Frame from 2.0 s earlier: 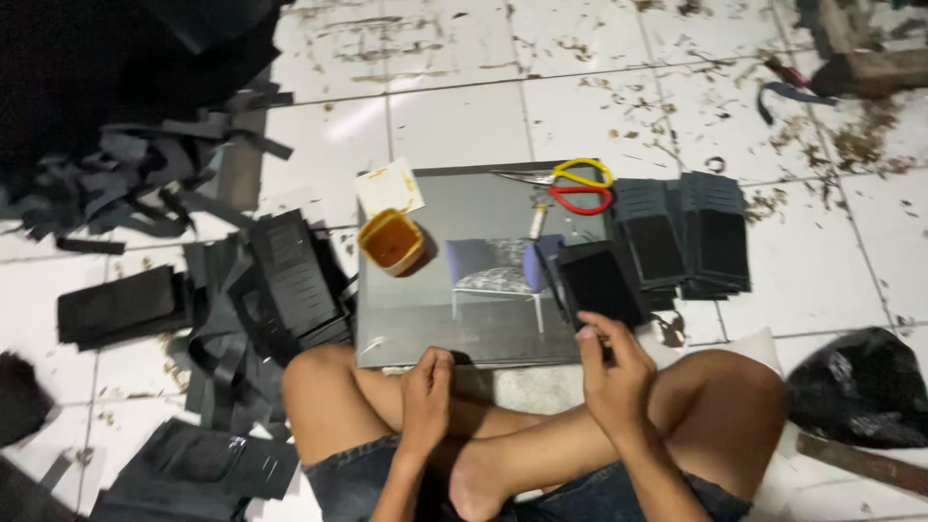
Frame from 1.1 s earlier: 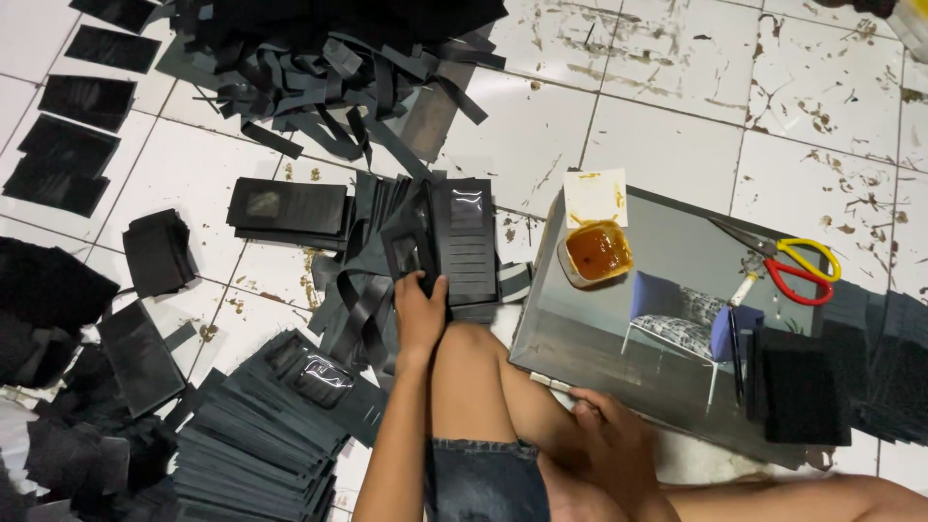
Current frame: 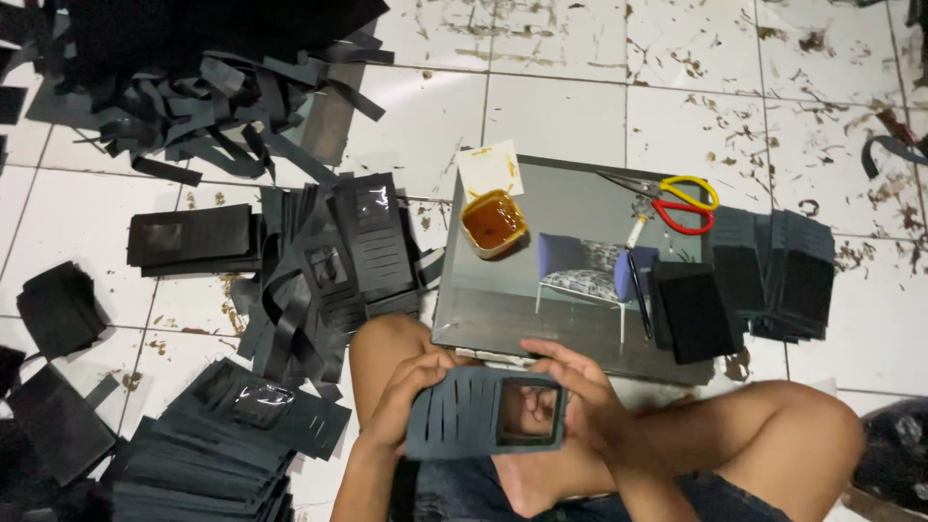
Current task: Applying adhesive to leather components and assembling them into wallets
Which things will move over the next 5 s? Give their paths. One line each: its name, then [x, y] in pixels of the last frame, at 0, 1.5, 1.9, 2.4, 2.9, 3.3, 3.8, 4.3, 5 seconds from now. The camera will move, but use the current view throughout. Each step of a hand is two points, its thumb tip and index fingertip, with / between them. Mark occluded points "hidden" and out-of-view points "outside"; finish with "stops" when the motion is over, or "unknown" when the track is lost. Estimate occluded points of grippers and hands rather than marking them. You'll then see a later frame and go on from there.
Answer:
slotted leather wallet panel with window: [486, 412] [556, 287] stops
small white glue brush: [637, 229] [629, 234] [614, 222] [515, 232] [464, 216] [485, 211] [550, 257] [600, 283] [561, 276]
left hand: [435, 376]/[449, 385] [537, 316]/[542, 287] [531, 311]/[539, 282] [529, 310]/[534, 276] [525, 321]/[529, 300] [531, 308]/[529, 281] [533, 304]/[537, 274] stops
right hand: [551, 368]/[523, 346] [615, 247]/[630, 244] [623, 237]/[626, 229] [531, 234]/[529, 230] [470, 224]/[471, 218] [501, 214]/[499, 209] [574, 247]/[567, 246] [609, 297]/[613, 289] [564, 292]/[565, 284]

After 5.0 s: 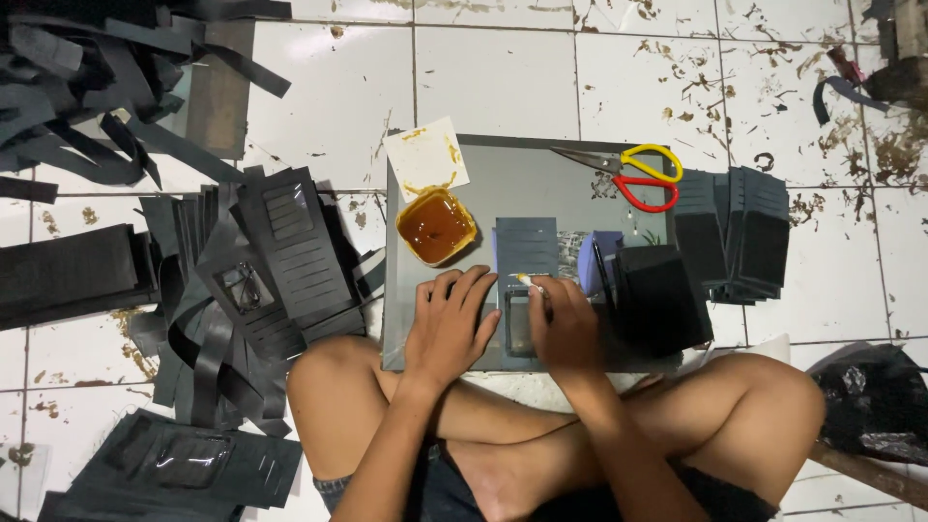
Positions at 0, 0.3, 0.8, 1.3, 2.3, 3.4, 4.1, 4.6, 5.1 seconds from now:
small white glue brush: [528, 281] [511, 283] [511, 309] [511, 362] [435, 223] [575, 286] [559, 289] [560, 312] [565, 300]
right hand: [529, 290]/[530, 282] [515, 292]/[511, 283] [513, 316]/[509, 307] [520, 379]/[513, 364] [436, 219]/[441, 213] [590, 286]/[593, 282] [563, 288]/[564, 288] [565, 316]/[565, 310] [569, 305]/[566, 295]

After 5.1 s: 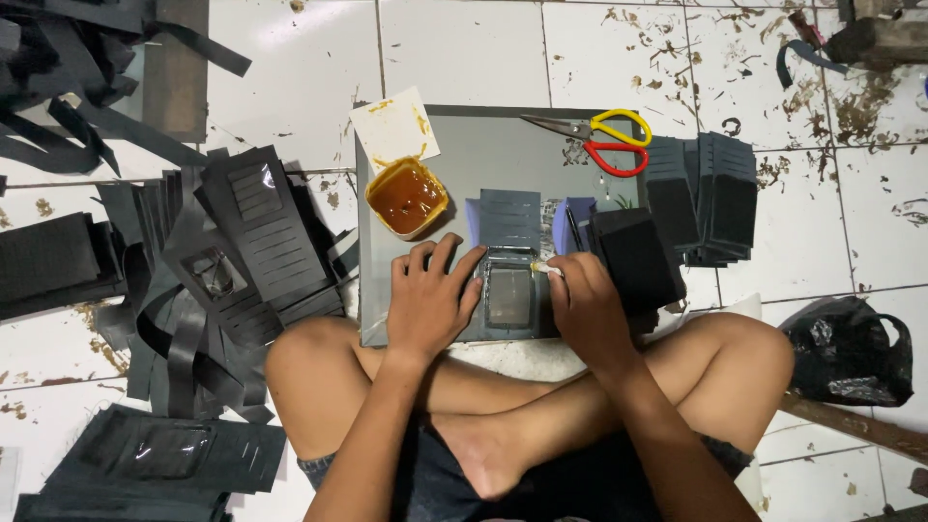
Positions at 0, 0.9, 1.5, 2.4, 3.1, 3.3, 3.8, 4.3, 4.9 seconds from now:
small white glue brush: [545, 268] [547, 280] [548, 336] [536, 331] [399, 202] [409, 194] [480, 247] [540, 324] [519, 323]
left hand: [479, 281]/[483, 250] [480, 280]/[484, 249] [481, 279]/[483, 249] [479, 279]/[482, 249] [479, 277]/[470, 265] [476, 277]/[470, 262] [478, 276]/[472, 254] [484, 274]/[487, 243] [482, 273]/[485, 243]
right hand: [550, 273]/[547, 264] [542, 281]/[546, 278] [552, 337]/[552, 333] [539, 338]/[546, 323] [395, 203]/[395, 189] [408, 194]/[412, 183] [501, 223]/[492, 225] [552, 327]/[551, 317] [522, 325]/[523, 320]

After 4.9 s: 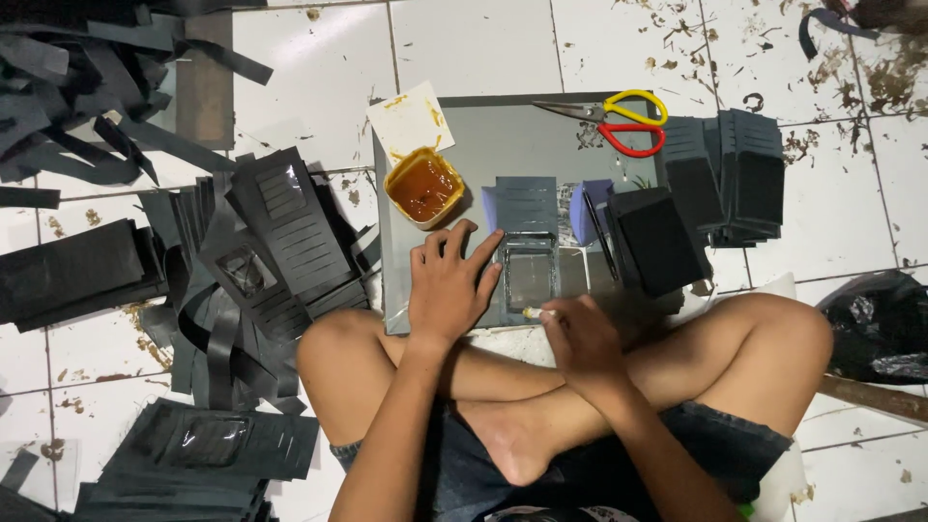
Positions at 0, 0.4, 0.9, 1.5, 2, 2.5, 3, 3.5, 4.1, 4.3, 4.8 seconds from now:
small white glue brush: [538, 313] [539, 315] [544, 319] [536, 326] [543, 324] [541, 319] [535, 315] [574, 314] [564, 187] [566, 189] [582, 232]
right hand: [541, 315]/[543, 310] [545, 315]/[544, 312] [543, 329]/[546, 325] [535, 332]/[537, 324] [541, 327]/[546, 323] [544, 323]/[547, 321] [535, 316]/[532, 320] [585, 334]/[596, 329] [558, 202]/[574, 188] [558, 204]/[575, 187] [578, 245]/[595, 236]

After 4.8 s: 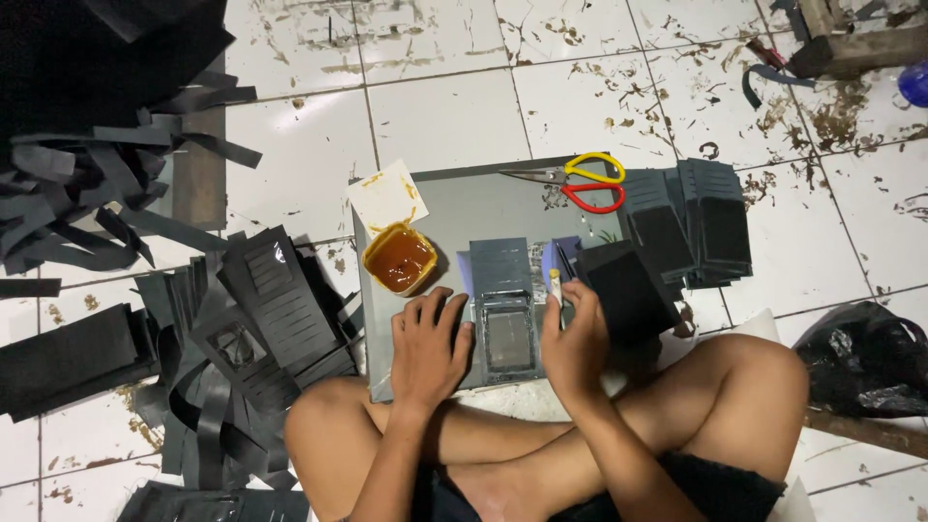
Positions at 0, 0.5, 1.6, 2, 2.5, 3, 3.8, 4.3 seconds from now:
small white glue brush: [555, 287] [542, 237] [527, 155] [536, 172] [542, 196] [541, 200] stops
red and yellow handled scissors: [576, 180] [576, 180] [587, 174] [577, 187] [573, 198] stops
thin black pen: [566, 264] [566, 264] [566, 264] [566, 264] [566, 264] [566, 264] [576, 263] [621, 392]
right hand: [552, 300]/[566, 291] [537, 248]/[549, 237] [529, 177]/[543, 155] [540, 192]/[547, 169] [552, 215]/[552, 184] [534, 220]/[550, 200] [562, 282]/[560, 271] [608, 392]/[620, 380]

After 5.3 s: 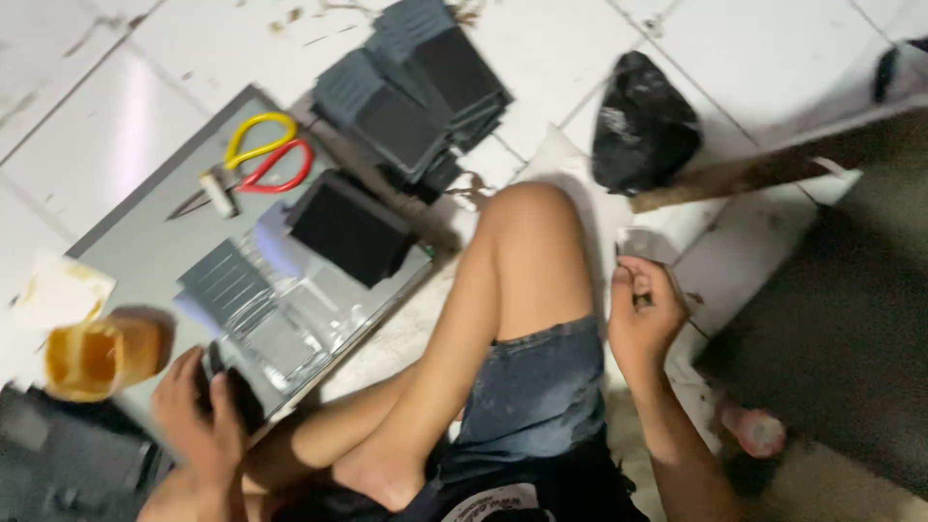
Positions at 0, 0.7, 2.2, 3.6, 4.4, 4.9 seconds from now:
black rectangular lining piece: [352, 228] [352, 228] [321, 382] [288, 343] stops
left hand: [223, 377]/[202, 349] [221, 386]/[217, 355] [246, 462]/[282, 425] [242, 367]/[246, 380] stops
right hand: [622, 274]/[624, 263] [274, 321]/[245, 270] [356, 386]/[351, 367] [286, 323]/[295, 321] [291, 322]/[304, 318] [292, 319]/[307, 314]

